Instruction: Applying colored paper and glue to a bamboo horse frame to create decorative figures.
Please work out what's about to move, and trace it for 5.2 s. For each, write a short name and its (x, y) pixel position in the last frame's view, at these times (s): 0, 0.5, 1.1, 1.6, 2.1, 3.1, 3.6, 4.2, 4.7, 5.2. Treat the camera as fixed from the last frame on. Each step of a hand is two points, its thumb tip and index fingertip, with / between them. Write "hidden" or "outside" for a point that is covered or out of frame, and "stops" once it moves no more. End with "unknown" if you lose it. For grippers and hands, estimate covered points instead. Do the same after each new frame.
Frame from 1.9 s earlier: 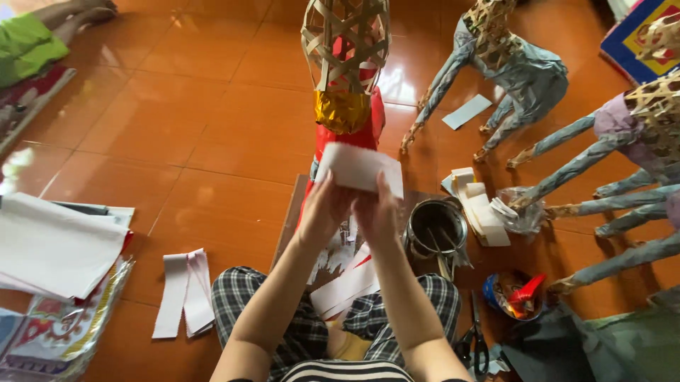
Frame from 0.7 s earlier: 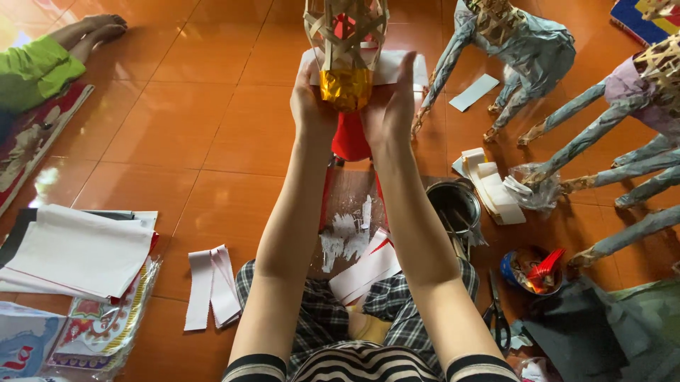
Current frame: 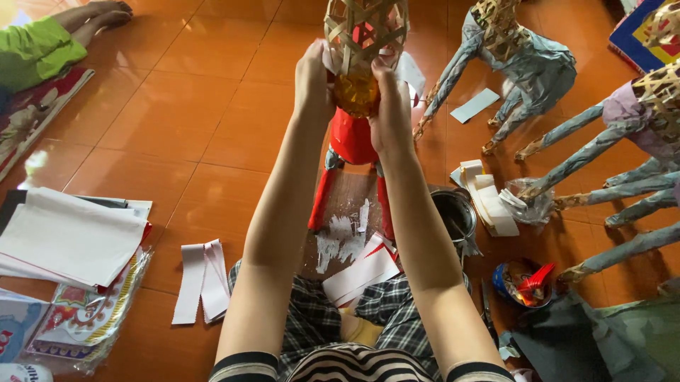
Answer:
red paper-covered bamboo horse: (357, 106) (353, 112) (355, 116) (357, 116) (348, 123) (368, 144) (376, 152) stops
white-backed red paper strip: (408, 74) (406, 73) (415, 67) (409, 40) hidden hidden hidden hidden hidden hidden
white-backed red paper strip: (359, 278) (359, 278) (359, 278) (359, 278) (359, 278) (359, 278) (359, 278) (376, 279) (358, 269) (343, 260)
thin glue brush: (450, 246) (450, 246) (450, 246) (450, 246) (450, 246) (450, 246) (450, 246) (460, 235) (405, 261) (363, 275)
left hand: (317, 42)/(329, 47) (308, 1)/(336, 21) (353, 6)/(346, 16) (359, 18)/(341, 7) (360, 20)/(353, 19) unknown
right hand: (380, 64)/(368, 56) (378, 66)/(359, 59) (418, 57)/(392, 52) (392, 30)/(393, 19) (403, 39)/(424, 1) (441, 99)/(447, 102) (396, 277)/(393, 277) (464, 256)/(465, 246) (434, 271)/(425, 270) (382, 302)/(378, 289)

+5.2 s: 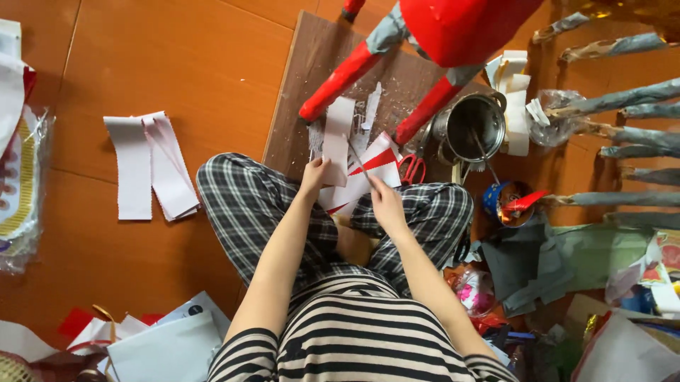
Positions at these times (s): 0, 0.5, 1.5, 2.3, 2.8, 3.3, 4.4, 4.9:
white-backed red paper strip: (338, 140) (331, 139) (342, 133) (350, 129) (348, 130) (349, 130) (357, 138) (408, 184)
thin glue brush: (359, 162) (336, 154) (352, 115) (358, 122) (370, 126) (391, 138) (489, 148) (499, 172)
left hand: (329, 158)/(333, 162) (329, 167)/(332, 165) (331, 162)/(338, 163) (337, 157)/(343, 158) (335, 159)/(342, 159) (338, 161)/(344, 159) (342, 165)/(345, 151) (371, 164)/(380, 135)
right hand: (372, 191)/(370, 177) (353, 185)/(351, 171) (360, 142)/(357, 128) (371, 151)/(367, 135) (372, 143)/(370, 130) (396, 174)/(392, 169) (468, 180)/(472, 171) (426, 144)/(384, 150)

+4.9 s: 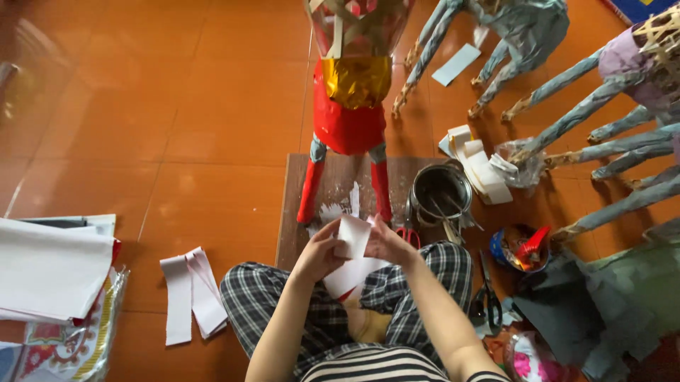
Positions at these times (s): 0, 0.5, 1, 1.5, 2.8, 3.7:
white-backed red paper strip: (353, 237) (349, 150) (406, 79) (414, 69) (308, 52) (331, 45)
left hand: (338, 239)/(342, 218) (332, 180)/(346, 163) (303, 72)/(325, 54) (308, 60)/(321, 38) (367, 71)/(311, 24) (363, 119)/(322, 60)
right hand: (378, 214)/(350, 229) (381, 140)/(348, 128) (398, 73)/(366, 49) (400, 69)/(363, 71) (381, 42)/outside (381, 14)/outside

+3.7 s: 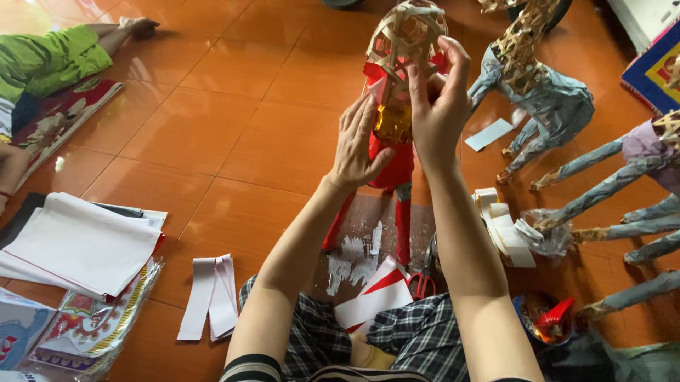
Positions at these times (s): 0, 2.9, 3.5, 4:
left hand: (392, 145)/(367, 95) (397, 126)/(400, 113) (399, 129)/(403, 119) (353, 183)/(347, 158)

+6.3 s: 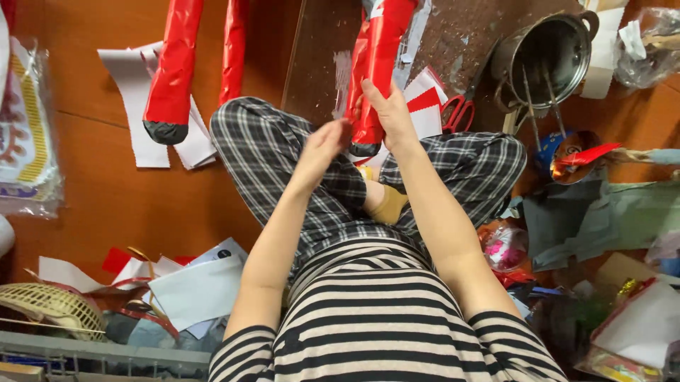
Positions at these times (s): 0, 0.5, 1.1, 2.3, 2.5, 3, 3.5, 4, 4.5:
red paper-covered bamboo horse: (377, 37) (375, 65) (388, 59) (397, 58) (396, 69) (399, 71) (400, 69) (413, 14) outside
left hand: (337, 124)/(344, 117) (387, 127)/(390, 125) (344, 105)/(386, 110) (356, 136)/(373, 135) (361, 142)/(376, 135) (378, 151)/(387, 129) (383, 155)/(393, 134) (378, 158)/(380, 132) (379, 146)/(378, 121)
right hand: (366, 82)/(367, 78) (371, 43)/(377, 38) (417, 77)/(415, 71) (423, 149)/(417, 160) (425, 149)/(419, 161) (431, 154)/(427, 165) (427, 153)/(422, 146) (379, 155)/(417, 119) (385, 160)/(430, 115)

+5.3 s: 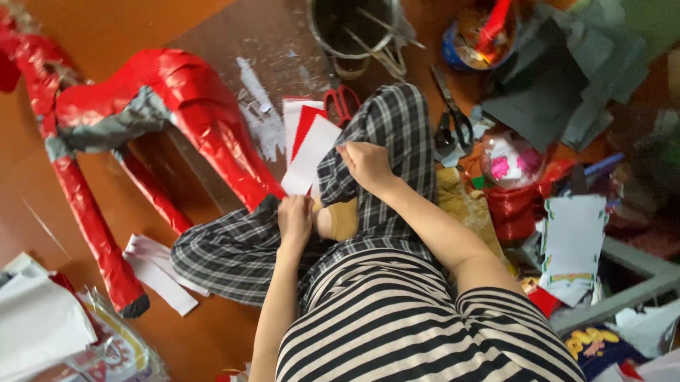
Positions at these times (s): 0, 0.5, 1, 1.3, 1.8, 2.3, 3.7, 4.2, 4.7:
white-backed red paper strip: (310, 155) (310, 155) (310, 155) (298, 155) (286, 160) (265, 168) (270, 210) (267, 212) (262, 214)
large black-handled scissors: (450, 112) (450, 112) (453, 128) (425, 106) (435, 111) (367, 198) (318, 214) stops
left hand: (308, 204)/(305, 201) (303, 186)/(292, 170) (301, 185)/(289, 176) (284, 181)/(272, 171) (277, 196)/(268, 186) (262, 198)/(260, 194) (271, 195)/(270, 187) (270, 199)/(269, 193) (265, 200)/(263, 194)
right hand: (338, 149)/(355, 159) (417, 139)/(420, 136) (420, 93)/(416, 90) (423, 125)/(429, 111) (433, 137)/(441, 101) (365, 205)/(357, 196) (308, 236)/(304, 219) (306, 233)/(301, 217) (310, 231)/(305, 209)

